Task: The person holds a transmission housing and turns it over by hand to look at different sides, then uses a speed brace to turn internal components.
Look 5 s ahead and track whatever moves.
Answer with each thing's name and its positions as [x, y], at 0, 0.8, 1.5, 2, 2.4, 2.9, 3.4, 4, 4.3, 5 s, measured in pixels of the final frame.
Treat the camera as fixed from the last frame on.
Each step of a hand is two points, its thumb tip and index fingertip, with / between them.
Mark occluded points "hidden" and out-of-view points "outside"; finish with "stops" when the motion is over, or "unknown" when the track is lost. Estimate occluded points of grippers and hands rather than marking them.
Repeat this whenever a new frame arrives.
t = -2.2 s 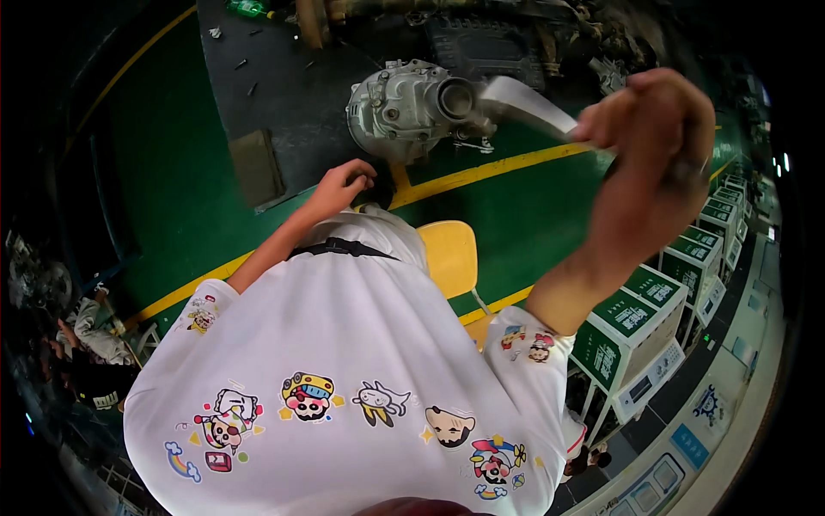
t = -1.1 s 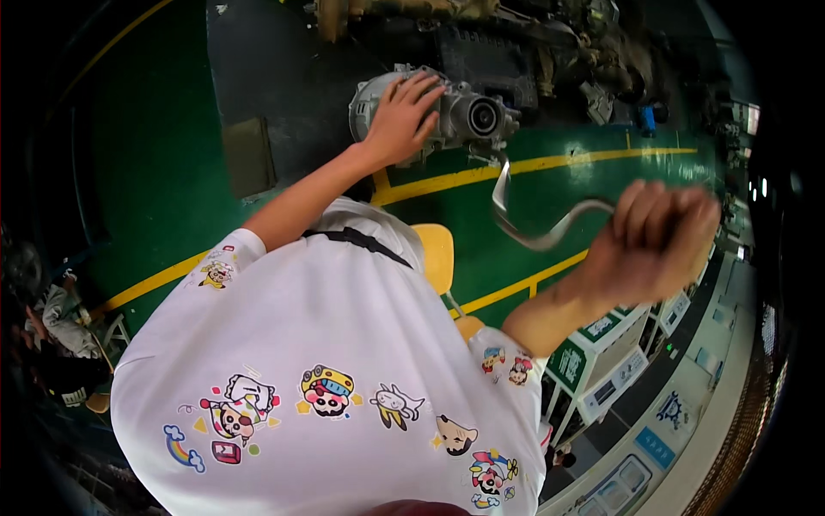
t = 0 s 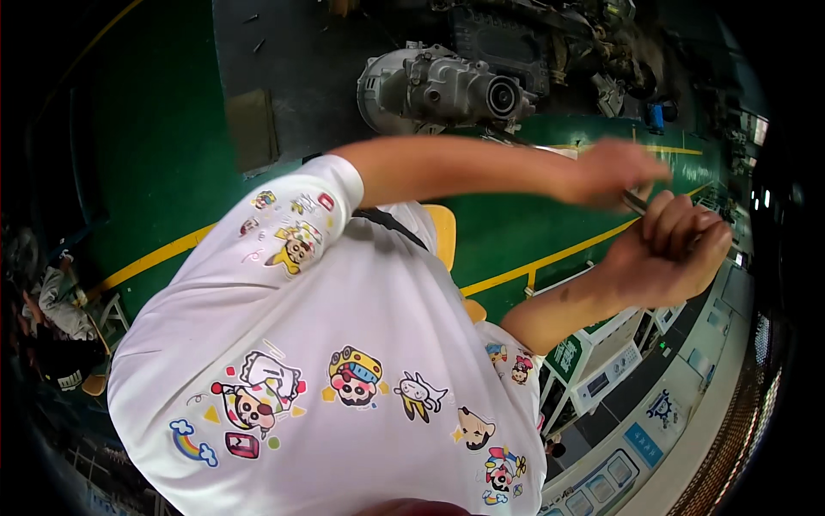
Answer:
chrome speed brace: [632, 200] [631, 150] [572, 162] [567, 165] [553, 149] [634, 159] [626, 147] [609, 215] [584, 220] [564, 165]
left hand: [639, 200]/[647, 180] [612, 178]/[620, 159] [625, 199]/[626, 187] [614, 198]/[616, 186] [616, 161]/[614, 149] [628, 162]/[628, 147] [609, 140]/[620, 126] [600, 221]/[594, 206] [576, 226]/[588, 212] [610, 193]/[609, 185]
right hand: [734, 248]/[704, 234] [706, 228]/[677, 222] [716, 161]/[693, 161] [713, 164]/[692, 162] [699, 158]/[670, 152] [682, 199]/[658, 202] [682, 234]/[659, 228] [702, 167]/[680, 154] [697, 189]/[676, 184] [681, 188]/[659, 182]

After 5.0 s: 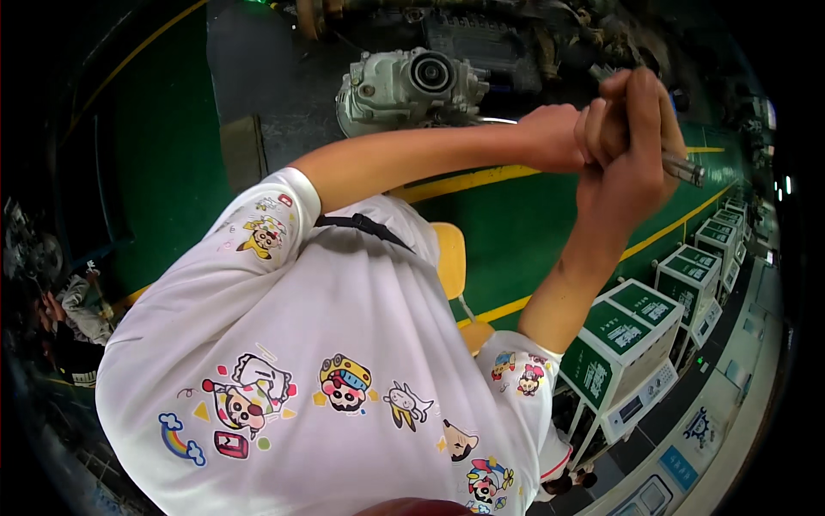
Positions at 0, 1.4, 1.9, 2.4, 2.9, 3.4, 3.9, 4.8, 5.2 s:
silver transmission housing: [402, 85] [402, 85] [402, 85] [402, 85] [402, 85] [402, 85] [356, 93] [363, 79] [355, 83]
chrome speed brace: [508, 121] [528, 120] [489, 152] [573, 73] [553, 48] [451, 136] [522, 111] [420, 78] [417, 89]
left hand: [595, 156]/[594, 149] [632, 181]/[632, 161] [556, 220]/[542, 216] [558, 57]/[543, 53] [545, 47]/[536, 29] [353, 133]/[354, 76] [380, 92]/[383, 79] [353, 111]/[350, 101] [321, 120]/[323, 113]
right hand: [647, 79]/[613, 82] [680, 47]/[644, 44] [700, 101]/[669, 99] [693, 55]/[683, 145] [680, 24]/[683, 122] unknown

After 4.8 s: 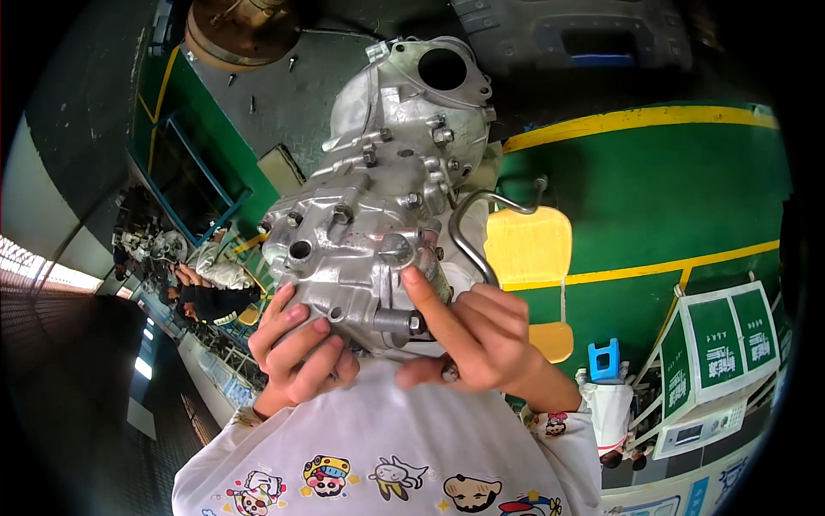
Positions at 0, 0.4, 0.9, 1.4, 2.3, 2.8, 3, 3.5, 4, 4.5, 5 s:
silver transmission housing: [376, 193] [371, 192] [329, 200] [378, 143] [405, 138] [383, 120] [324, 170] stops
chrome speed brace: [459, 232] [450, 264] [324, 293] [378, 315] [388, 252] [360, 359] [353, 358] [353, 335] [343, 322] [337, 314] [333, 328]
left hand: [347, 343]/[336, 342] [323, 332]/[320, 335] [248, 299]/[232, 272] [263, 208]/[265, 200] [286, 180]/[293, 173] [281, 180]/[282, 169] [243, 220]/[240, 214] [383, 328]/[360, 287] [368, 331]/[365, 313] [382, 328]/[393, 323] [385, 313]/[392, 305]
right hand: [401, 339]/[414, 271] [360, 329]/[388, 278] [269, 317]/[260, 285] [377, 277]/[370, 248] [385, 223]/[399, 233] outside/[372, 501] outside/[378, 498] outside/[392, 470] outside/[365, 473] [321, 515]/[350, 471] [275, 484]/[341, 463]

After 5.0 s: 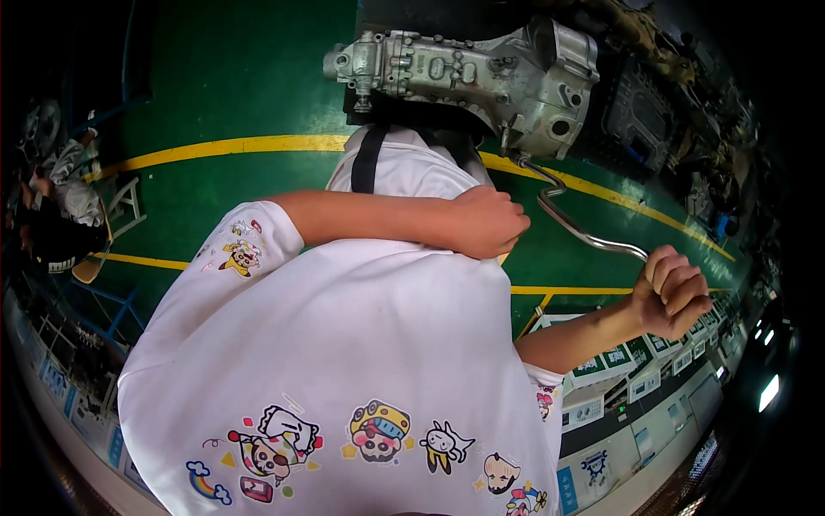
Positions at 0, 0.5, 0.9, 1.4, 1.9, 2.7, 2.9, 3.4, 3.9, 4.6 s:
chrome speed brace: [565, 222] [536, 243] [542, 264] [544, 235] [548, 237] [622, 201] [595, 269] [625, 162] [631, 163] [585, 209]
left hand: [509, 237]/[508, 232] [498, 244]/[492, 236] [521, 253]/[520, 233] [542, 315]/[549, 302] [545, 306]/[554, 296] [618, 188]/[634, 163] [594, 287]/[584, 281] [570, 172]/[601, 137] [381, 36]/[377, 21] [385, 40]/[380, 35]
right hand: [711, 309]/[669, 311] [660, 287]/[653, 299] [677, 368]/[660, 358] [681, 389]/[656, 373] [694, 367]/[661, 353] [669, 316]/[640, 312] [731, 280]/[702, 281] [719, 249]/[695, 249] [726, 232]/[705, 229] [673, 270]/[651, 260]

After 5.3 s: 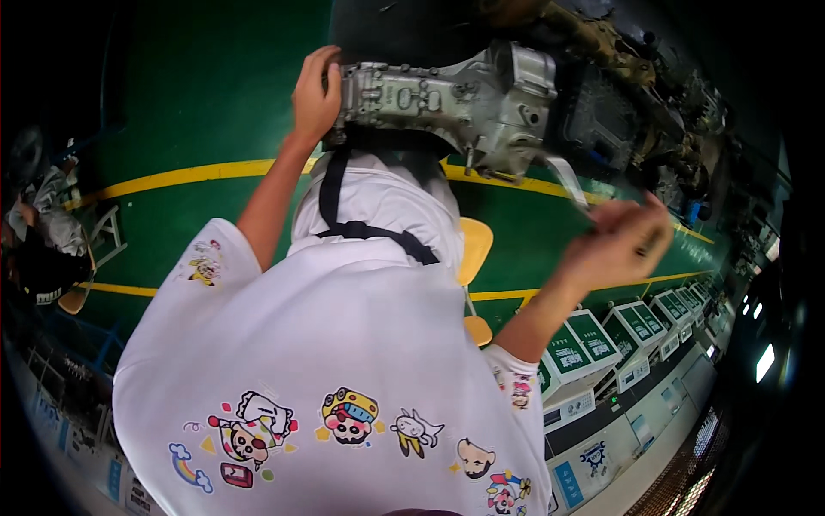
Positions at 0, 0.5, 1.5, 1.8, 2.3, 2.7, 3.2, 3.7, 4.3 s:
chrome speed brace: [567, 178] [550, 189] [564, 168] [565, 173] [526, 221] [504, 241] [536, 246] stops
left hand: [341, 68]/[343, 56] [291, 79]/[304, 69] [302, 87]/[313, 91] [303, 89]/[312, 91] [303, 88]/[312, 93] [298, 85]/[305, 87] [300, 85]/[310, 92] [298, 81]/[287, 64] [528, 265]/[528, 254]
right hand: [654, 205]/[643, 196] [663, 259]/[650, 241] [670, 260]/[656, 254] [679, 256]/[666, 243] [650, 266]/[635, 252] [654, 247]/[639, 232] [685, 239]/[677, 227] [655, 255]/[641, 242] [673, 236]/[661, 221]

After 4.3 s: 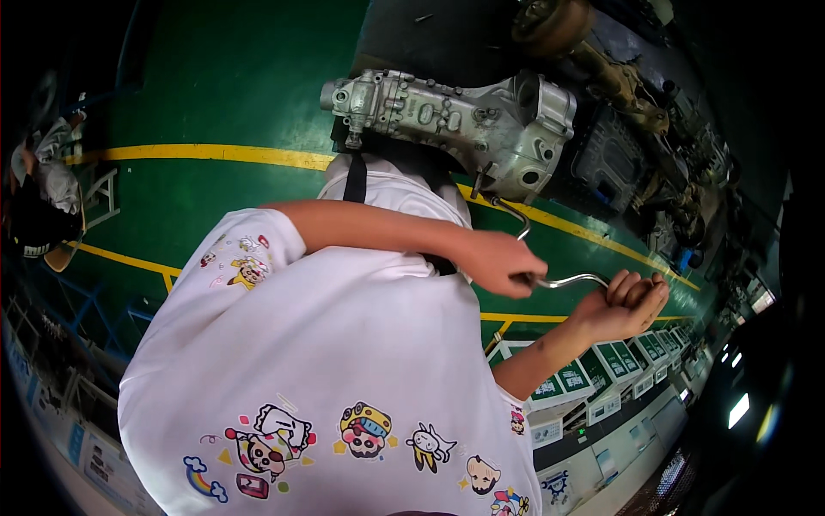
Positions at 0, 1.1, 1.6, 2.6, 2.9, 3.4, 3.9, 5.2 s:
chrome speed brace: [536, 279] [560, 209] [581, 251] [637, 82] [634, 84] [630, 30] [647, 41] [638, 51]
left hand: [522, 295]/[524, 284] [560, 210]/[562, 197] [488, 196]/[502, 180] [440, 99]/[446, 89] [438, 102]/[444, 93] [437, 104]/[440, 97] [446, 104]/[446, 98] [445, 103]/[445, 98]
right hand: [666, 286]/[657, 270] [664, 281]/[627, 276] [732, 358]/[688, 357] [751, 113]/[726, 123] [739, 109]/[710, 116] [717, 54]/[699, 59] [718, 57]/[707, 49] [700, 46]/[690, 44]

